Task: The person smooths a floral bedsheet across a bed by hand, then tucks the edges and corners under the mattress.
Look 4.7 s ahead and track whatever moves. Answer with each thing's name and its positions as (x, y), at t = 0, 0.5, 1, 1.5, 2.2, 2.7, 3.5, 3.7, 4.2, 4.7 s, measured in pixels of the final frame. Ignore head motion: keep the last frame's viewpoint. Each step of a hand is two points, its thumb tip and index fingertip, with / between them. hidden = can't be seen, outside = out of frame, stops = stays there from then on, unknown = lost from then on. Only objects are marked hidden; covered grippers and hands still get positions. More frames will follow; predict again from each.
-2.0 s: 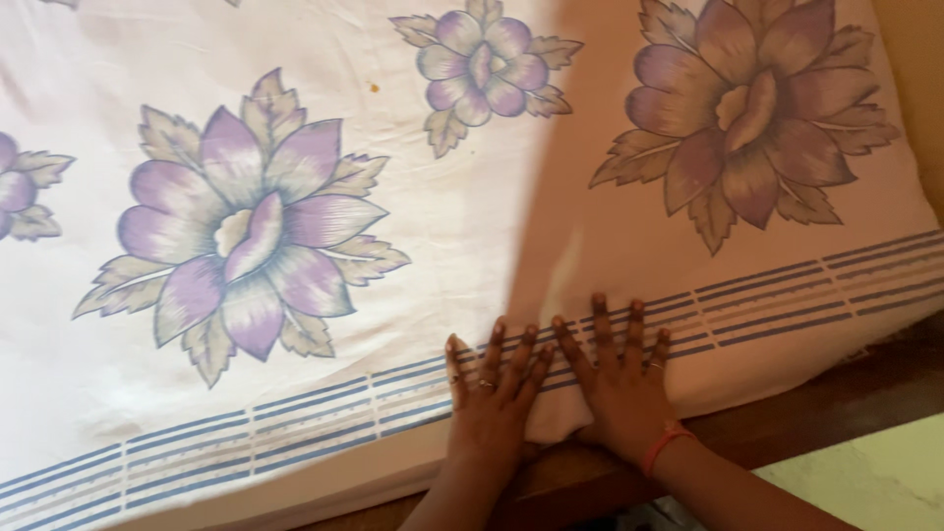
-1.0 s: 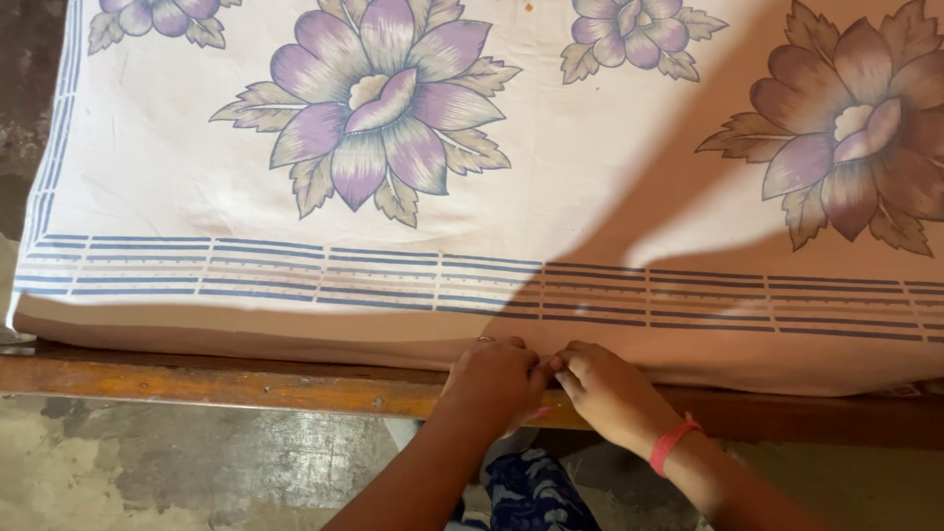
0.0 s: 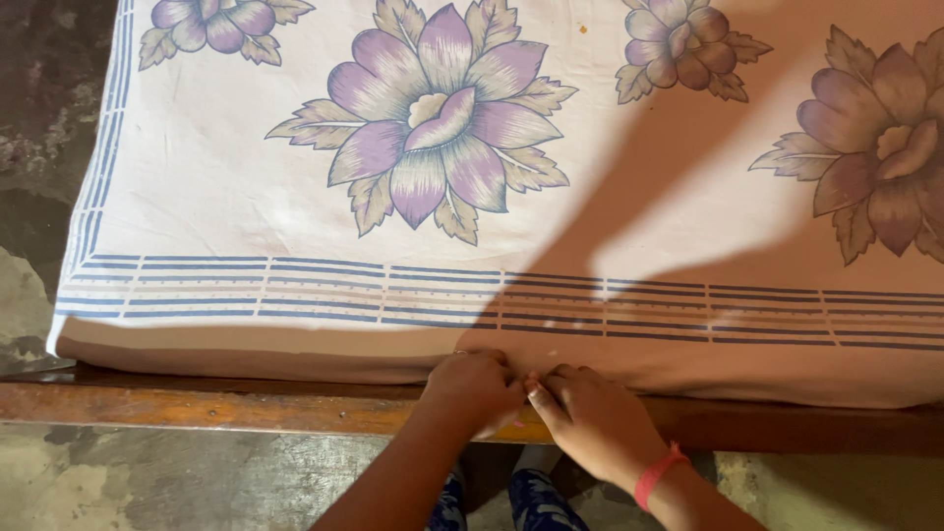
white bedsheet with purple flowers and blue striped border: (516, 192) (502, 198) (475, 197) (477, 175) (454, 172) (436, 164) (449, 135) (450, 119) (475, 114) (459, 116)
left hand: (532, 377)/(508, 385) (405, 333)/(397, 357) (408, 350)/(382, 388) (373, 366)/(358, 379) (330, 363)/(313, 392) (302, 350)/(282, 373) (278, 337)/(261, 372) (261, 334)/(242, 375) (285, 345)/(232, 354) (236, 372)/(237, 375)
right hand: (532, 384)/(543, 399) (497, 375)/(532, 398) (411, 380)/(423, 391) (395, 381)/(430, 378) (320, 387)/(339, 393) (312, 375)/(342, 386) (306, 373)/(329, 368) (311, 379)/(327, 375) (326, 382)/(342, 381) (230, 377)/(282, 391)

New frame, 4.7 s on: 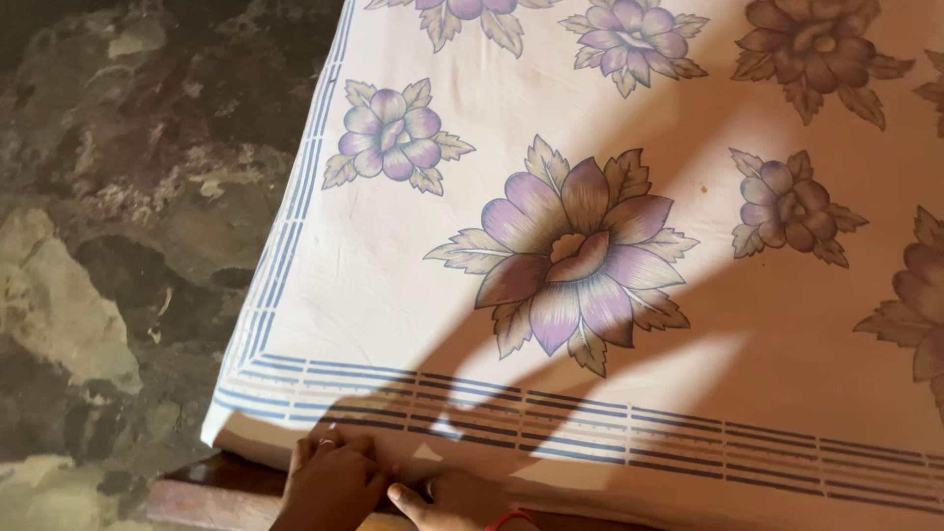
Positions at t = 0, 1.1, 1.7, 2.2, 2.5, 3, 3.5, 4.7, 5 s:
white bedsheet with purple flowers and blue striped border: (605, 258) (595, 265) (582, 265) (554, 271) (522, 262) (522, 250) (541, 235) (487, 286) (486, 294)
left hand: (381, 476)/(374, 476) (278, 461)/(219, 362) (288, 414)/(254, 371) (276, 323)/(238, 335) (273, 323)/(232, 335) (270, 326)/(226, 331) (275, 337)/(235, 342) (308, 306)/(256, 280) (376, 293)/(363, 243)
right hand: (397, 493)/(423, 501) (401, 475)/(429, 483) (390, 459)/(401, 463) (432, 337)/(455, 302) (419, 337)/(454, 295) (324, 350)/(326, 302) (647, 330)/(679, 310) (517, 259)/(541, 232) (386, 295)/(382, 255)

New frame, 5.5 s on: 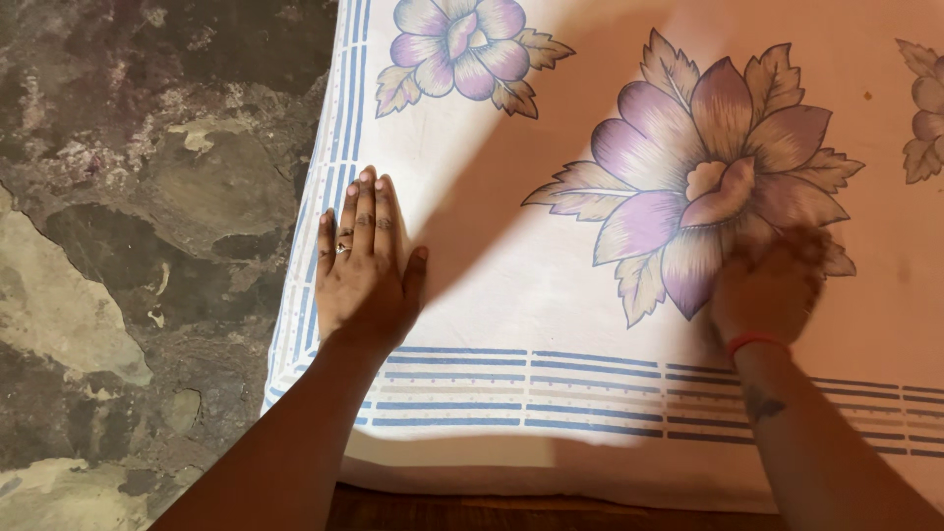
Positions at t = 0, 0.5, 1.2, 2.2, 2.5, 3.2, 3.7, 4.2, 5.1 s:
white bedsheet with purple flowers and blue striped border: (627, 251) (626, 246) (598, 207) (595, 129) (592, 111) (582, 92) (583, 105) (585, 90) (559, 142)
left hand: (422, 246)/(378, 180) (423, 247)/(378, 179) (422, 247)/(373, 181) (420, 246)/(372, 172) (421, 250)/(374, 173) (419, 249)/(374, 175) (427, 276)/(387, 207) (422, 253)/(373, 174) (413, 231)/(371, 164)
right hand: (703, 227)/(750, 184) (457, 233)/(465, 168) (435, 239)/(401, 180) (754, 112)/(823, 88) (470, 39)/outside (445, 37)/outside (305, 162)/(328, 154) (449, 72)/(458, 14) (547, 167)/(582, 141)

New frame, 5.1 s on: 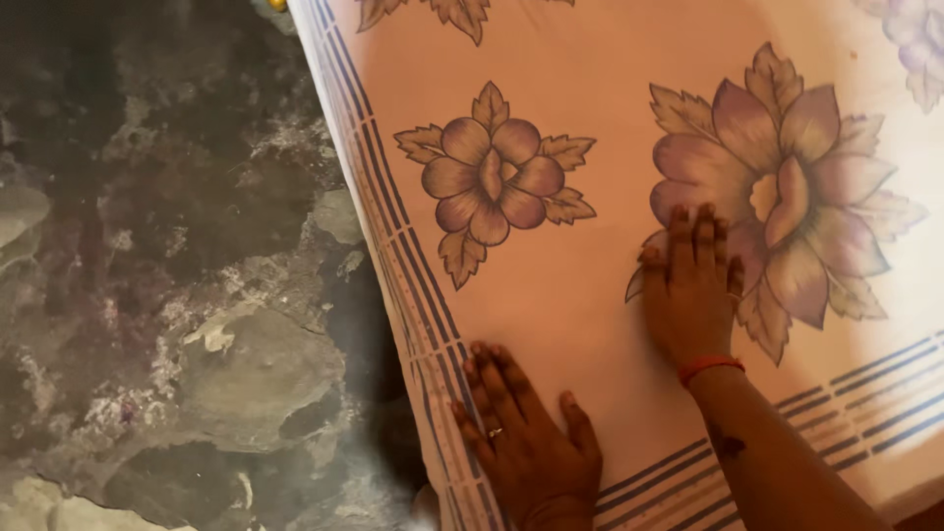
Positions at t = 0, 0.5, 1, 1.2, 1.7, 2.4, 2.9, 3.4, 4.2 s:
white bedsheet with purple flowers and blue striped border: (649, 243) (664, 236) (686, 219) (682, 208) (645, 159) (600, 110) (594, 76) outside outside
left hand: (559, 391)/(490, 346) (566, 390)/(492, 350) (565, 385)/(499, 341) (568, 373)/(504, 327) (581, 320)/(550, 246) (587, 161)/(618, 99) outside outside outside
right hand: (628, 259)/(648, 221) (481, 283)/(474, 228) (642, 260)/(686, 216) (643, 263)/(685, 220) (648, 259)/(685, 212) (652, 257)/(683, 207) (648, 254)/(681, 202) (651, 250)/(686, 202) (725, 139)/(780, 135)

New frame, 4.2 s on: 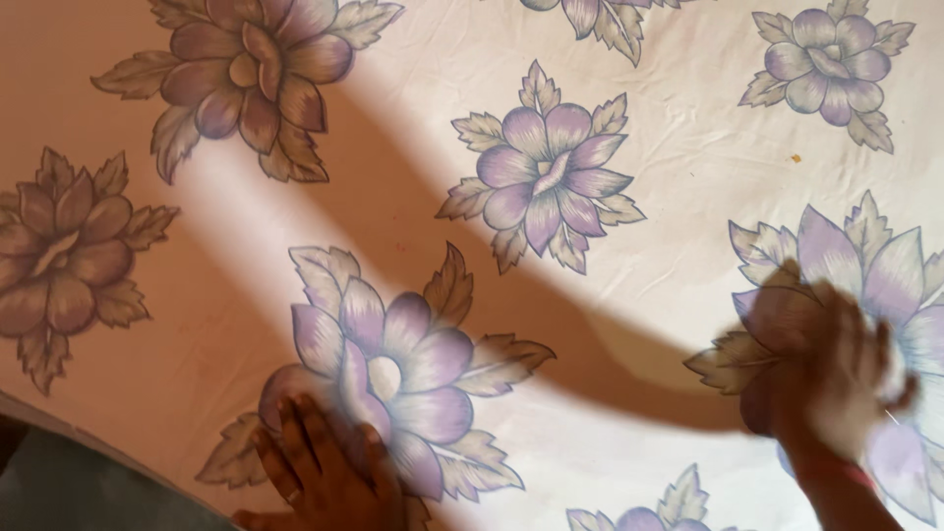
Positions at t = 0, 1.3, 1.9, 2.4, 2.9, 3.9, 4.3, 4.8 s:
white bedsheet with purple flowers and blue striped border: (479, 251) (239, 163) (197, 38) (181, 10) outside outside outside outside
left hand: (372, 430)/(302, 398) (146, 216)/(112, 154) (128, 205)/(91, 136) (140, 205)/(112, 149) (134, 179)/(103, 123) outside outside outside
right hand: (787, 341)/(830, 303) (495, 195)/(531, 153) (459, 164)/(510, 142) (257, 99)/(303, 53) (114, 66)/outside outside outside outside

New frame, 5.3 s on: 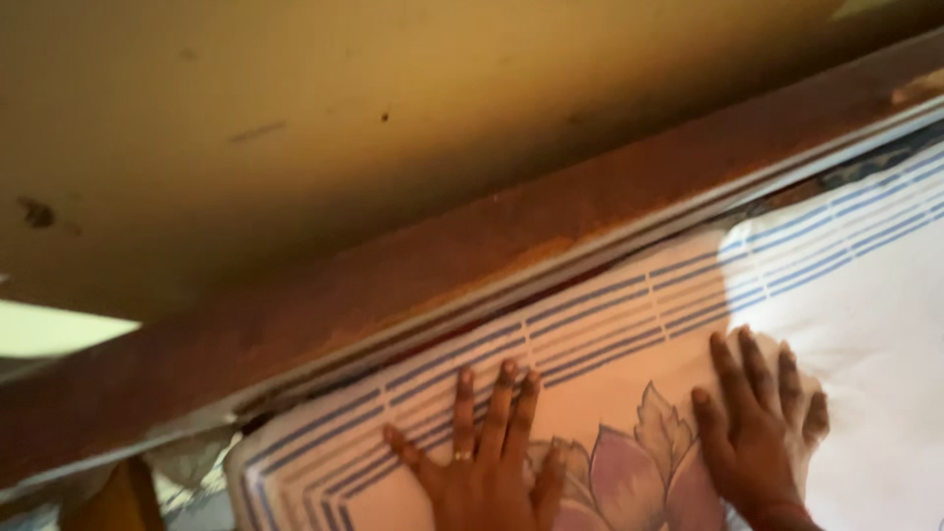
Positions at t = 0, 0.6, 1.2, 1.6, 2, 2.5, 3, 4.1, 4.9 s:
white bedsheet with purple flowers and blue striped border: (664, 406) (606, 461) (634, 508) (678, 495) (659, 477) (631, 463) (644, 472) (672, 499) (662, 500)
left hand: (557, 443)/(524, 375) (550, 452)/(512, 388) (568, 424)/(492, 382) (648, 405)/(584, 354) (632, 410)/(576, 296) (609, 366)/(562, 295) (625, 378)/(588, 305) (646, 382)/(638, 326) (722, 391)/(631, 328)
right hand: (697, 394)/(717, 338) (700, 398)/(717, 343) (699, 390)/(718, 335) (683, 393)/(709, 333) (641, 349)/(660, 279) (618, 292)/(631, 275) (639, 302)/(646, 258) (700, 351)/(685, 303) (693, 292)/(680, 273)

